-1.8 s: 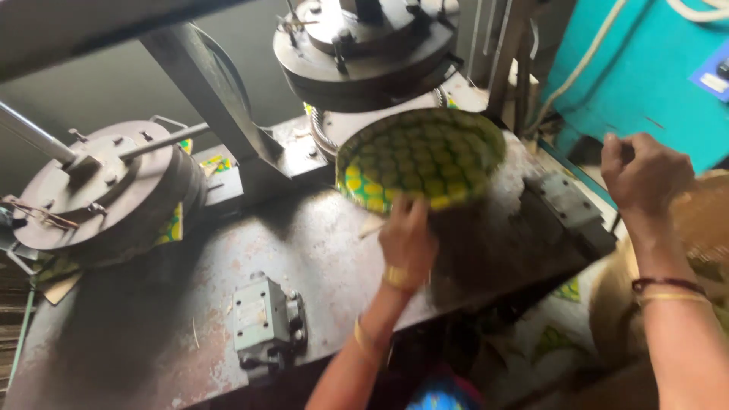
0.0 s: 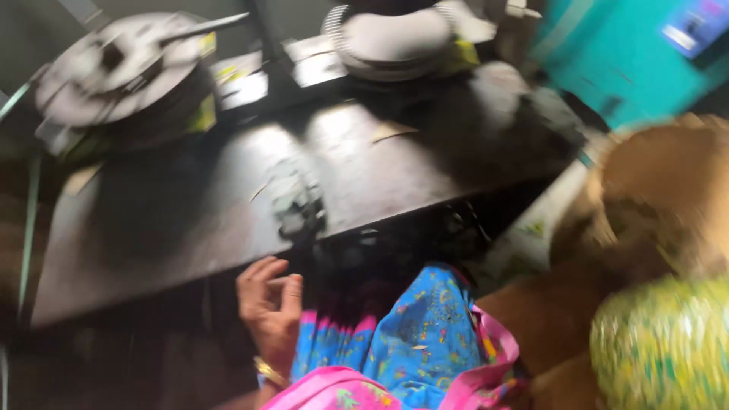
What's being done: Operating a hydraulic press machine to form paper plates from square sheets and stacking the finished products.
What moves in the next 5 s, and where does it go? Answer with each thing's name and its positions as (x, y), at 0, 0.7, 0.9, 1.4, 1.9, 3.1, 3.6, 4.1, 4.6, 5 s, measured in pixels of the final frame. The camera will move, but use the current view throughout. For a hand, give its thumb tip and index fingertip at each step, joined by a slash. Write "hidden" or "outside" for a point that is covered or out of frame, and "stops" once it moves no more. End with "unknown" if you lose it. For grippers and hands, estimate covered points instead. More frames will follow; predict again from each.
square leaf-print sheet with brown back: hidden outside outside outside (250, 195) (405, 44) stops
valve lever with black handle: hidden hidden hidden hidden hidden hidden (575, 83) (575, 83) (601, 116) (603, 123)
left hand: (296, 279)/(284, 267) outside outside outside (174, 384)/(50, 397) (365, 76)/(350, 68) (362, 71)/(347, 64) (356, 72)/(342, 65) (353, 75)/(337, 68) (353, 72)/(335, 71)

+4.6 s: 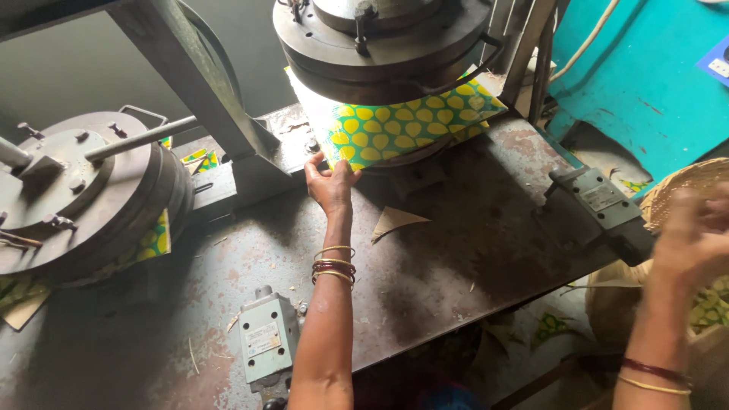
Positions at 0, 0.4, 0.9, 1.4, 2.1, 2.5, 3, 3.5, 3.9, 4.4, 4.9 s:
valve lever with black handle: (700, 222) (690, 216) (694, 215) (698, 222) (697, 221) (693, 219) (704, 214) outside outside outside outside
left hand: (344, 160)/(323, 151) (343, 158)/(321, 155) (343, 163)/(337, 162) (348, 170)/(342, 170) (351, 168)/(343, 170) (391, 233)/(379, 230) (424, 402)/(415, 398) outside outside outside outside
right hand: (677, 205)/(690, 211) (695, 174)/(681, 181) (713, 171)/(685, 192) (705, 177)/(684, 199) (706, 176)/(685, 198) (679, 168)/(665, 176) (681, 171)/(658, 173) outside/(706, 223) stops

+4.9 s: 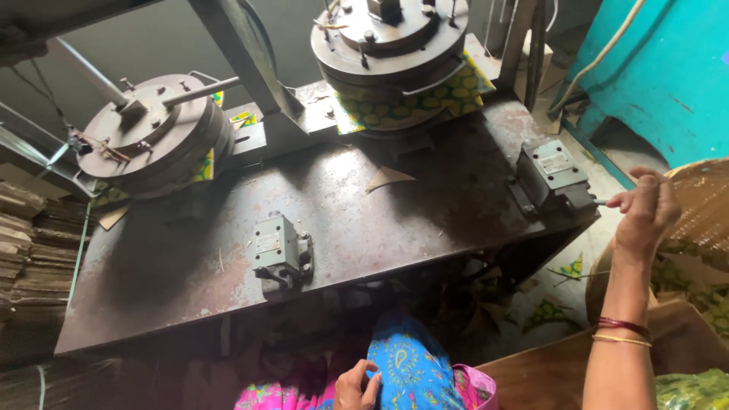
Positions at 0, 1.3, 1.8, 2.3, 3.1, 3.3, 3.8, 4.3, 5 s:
curved leaf-print paper offcut: (200, 171) (200, 171) (200, 171) (200, 171) (200, 171) (200, 171) (200, 171) (190, 179) (118, 288)
valve lever with black handle: (262, 273) (262, 273) (262, 273) (262, 273) (272, 221) (272, 224) stops
left hand: (378, 374)/(374, 369) (369, 378)/(366, 369) (370, 381)/(366, 372) (337, 384)/(332, 374) (188, 293)/(193, 287) (185, 274)/(190, 270) (178, 211)/(192, 210) (207, 169)/(221, 174) (119, 300)/(73, 310)
right hand: (649, 178)/(628, 178) (647, 176)/(627, 177) (646, 173)/(626, 175) (476, 206)/(485, 187) (246, 216)/(251, 201) (248, 215)/(250, 209) (241, 217)/(244, 213) stops

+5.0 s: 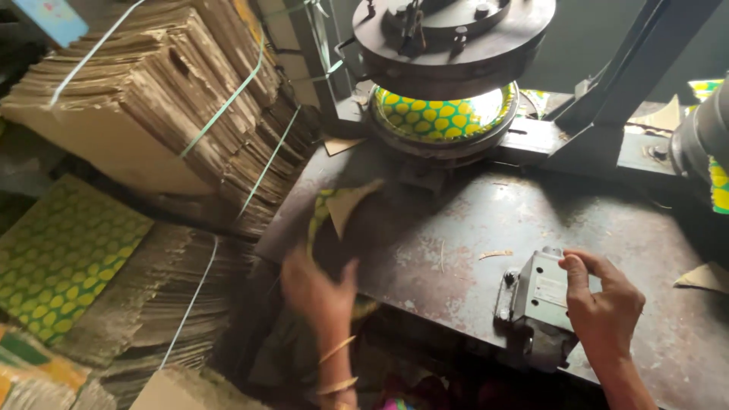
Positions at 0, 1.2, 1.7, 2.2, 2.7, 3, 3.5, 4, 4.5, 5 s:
green and yellow paper plate: (440, 113) outside hidden hidden hidden hidden hidden hidden hidden hidden
square leaf-print sheet with brown back: (199, 394) (199, 394) (199, 394) (199, 394) (199, 394) (199, 394) outside outside (327, 265) (440, 157)
valve lever with black handle: (592, 285) hidden hidden hidden hidden hidden hidden hidden hidden (613, 348)
left hand: (362, 256)/(320, 241) outside outside outside outside outside outside outside outside (365, 211)/(354, 195)
right hand: (572, 258)/(571, 252) (728, 400)/(688, 339) unknown

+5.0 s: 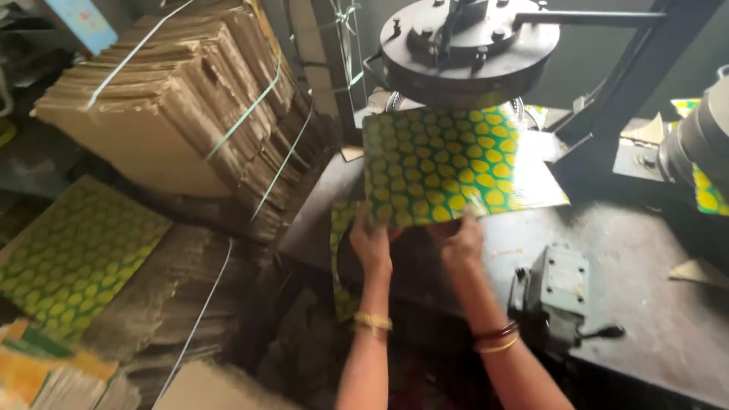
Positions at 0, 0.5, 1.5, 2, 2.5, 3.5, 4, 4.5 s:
square leaf-print sheet with brown back: (447, 165) (450, 128) (446, 122) (446, 125) (454, 137) stops
valve lever with black handle: (611, 333) (611, 333) (611, 333) (611, 333) (611, 333) (606, 362) stops
left hand: (384, 211)/(372, 198) (386, 128)/(377, 123) (369, 129)/(364, 125) (365, 129)/(351, 129) (622, 322)/(599, 280) (660, 370)/(654, 368) stops
right hand: (466, 206)/(460, 203) (507, 152)/(540, 149) (491, 152)/(519, 146) (492, 156)/(523, 153) (539, 409)/(536, 395) outside outside outside

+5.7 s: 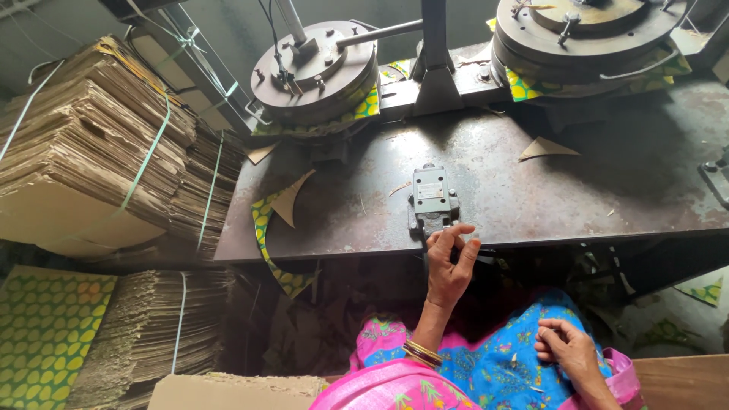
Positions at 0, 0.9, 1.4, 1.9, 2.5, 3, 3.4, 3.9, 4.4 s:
valve lever with black handle: (456, 248) (460, 248) (453, 234) (446, 221) stops
left hand: (478, 241)/(474, 231) (483, 239)/(476, 227) (471, 209)/(446, 191) (550, 340)/(545, 332) (540, 224)/(531, 219) (549, 218)/(541, 219) (544, 217)/(536, 220) (556, 218)/(549, 218) (577, 228)/(568, 225)
right hand: (545, 330)/(540, 324) (541, 331)/(536, 325) (578, 305)/(574, 303) outside outside outside outside outside outside

